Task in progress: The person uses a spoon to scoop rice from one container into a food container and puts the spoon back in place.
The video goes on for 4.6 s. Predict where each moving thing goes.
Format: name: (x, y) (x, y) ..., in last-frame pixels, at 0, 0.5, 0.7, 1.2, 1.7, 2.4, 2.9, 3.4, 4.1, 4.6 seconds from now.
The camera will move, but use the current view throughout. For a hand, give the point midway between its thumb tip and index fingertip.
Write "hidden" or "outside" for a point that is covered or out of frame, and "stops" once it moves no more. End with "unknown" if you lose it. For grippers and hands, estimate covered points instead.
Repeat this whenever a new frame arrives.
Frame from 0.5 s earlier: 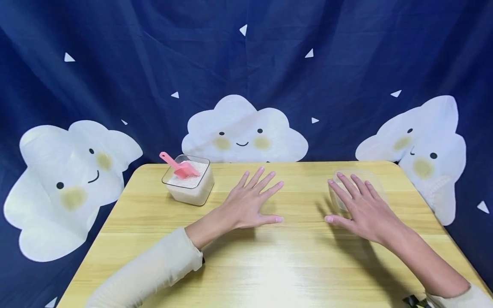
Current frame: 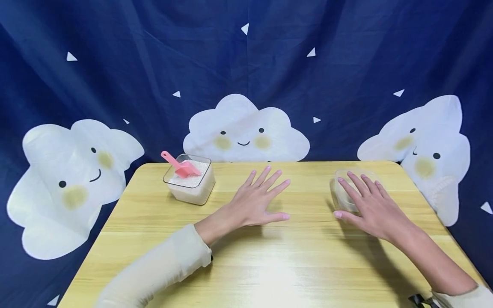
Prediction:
right hand: (337, 197) (343, 194) (346, 194) (352, 191) (358, 190) (363, 187) (366, 187) (371, 185) (376, 186) (376, 184)

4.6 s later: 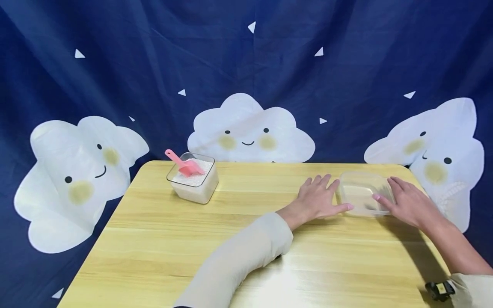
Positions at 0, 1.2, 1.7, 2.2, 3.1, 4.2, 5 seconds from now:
clear shallow plastic food container: (366, 193) (366, 193) (365, 193) (350, 189) (315, 191) (288, 200) (275, 207)
left hand: (346, 193) (346, 190) (346, 189) (332, 185) (295, 192) (266, 206) (252, 213)
right hand: (383, 188) (388, 193) (388, 193) (373, 192) (338, 193) (310, 203) (298, 210)

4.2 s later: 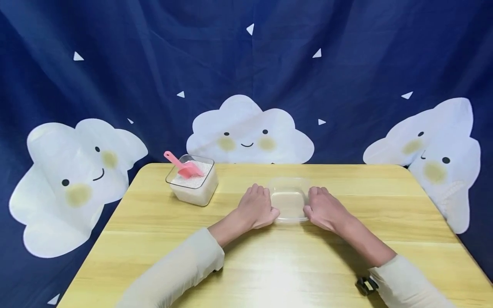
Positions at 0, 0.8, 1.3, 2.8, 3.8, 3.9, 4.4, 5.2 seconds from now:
clear shallow plastic food container: (288, 201) (275, 208) (274, 210) stops
left hand: (266, 207) (251, 214) (250, 217) (247, 218) (249, 209) (249, 208) (249, 208) (232, 197)
right hand: (310, 204) (298, 211) (297, 215) stops

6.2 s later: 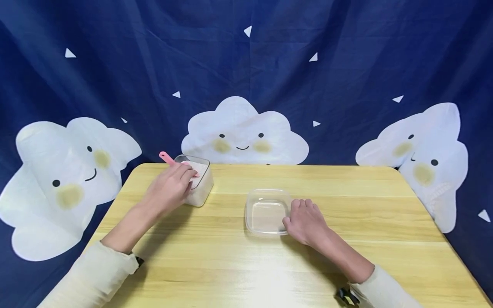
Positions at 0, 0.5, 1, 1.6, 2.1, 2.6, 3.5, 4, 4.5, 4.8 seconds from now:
pink plastic scoop: (173, 162) (173, 162) (182, 169) (182, 169) (181, 169) (180, 172) (179, 174) (177, 173) (177, 171) (180, 169)
left hand: (190, 177) (178, 166) (171, 163) (170, 165) (170, 166) (168, 168) (167, 176) (163, 177) (162, 176) (166, 174)

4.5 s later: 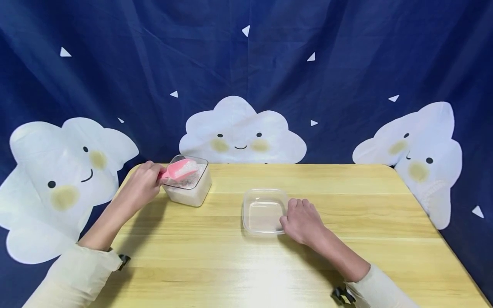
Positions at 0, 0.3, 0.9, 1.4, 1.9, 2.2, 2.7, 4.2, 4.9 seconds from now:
pink plastic scoop: (177, 171) (179, 169) (193, 169) (199, 172) (207, 179) (214, 182) (223, 185) (243, 192) (246, 194)
left hand: (161, 177) (164, 174) (178, 174) (184, 177) (192, 185) (199, 187) (209, 189) (228, 191) (230, 192)

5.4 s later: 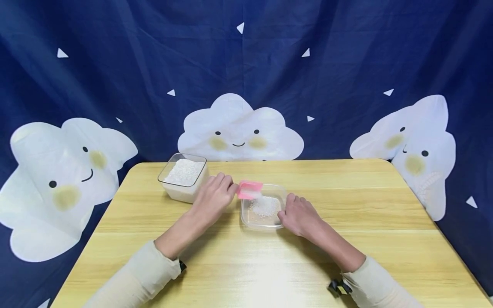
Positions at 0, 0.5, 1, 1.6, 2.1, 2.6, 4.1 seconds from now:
pink plastic scoop: (246, 190) (249, 188) (245, 185) (231, 176) (221, 170) (206, 164) (179, 166)
left hand: (230, 187) (233, 186) (229, 183) (215, 174) (202, 167) (188, 163) (158, 165)

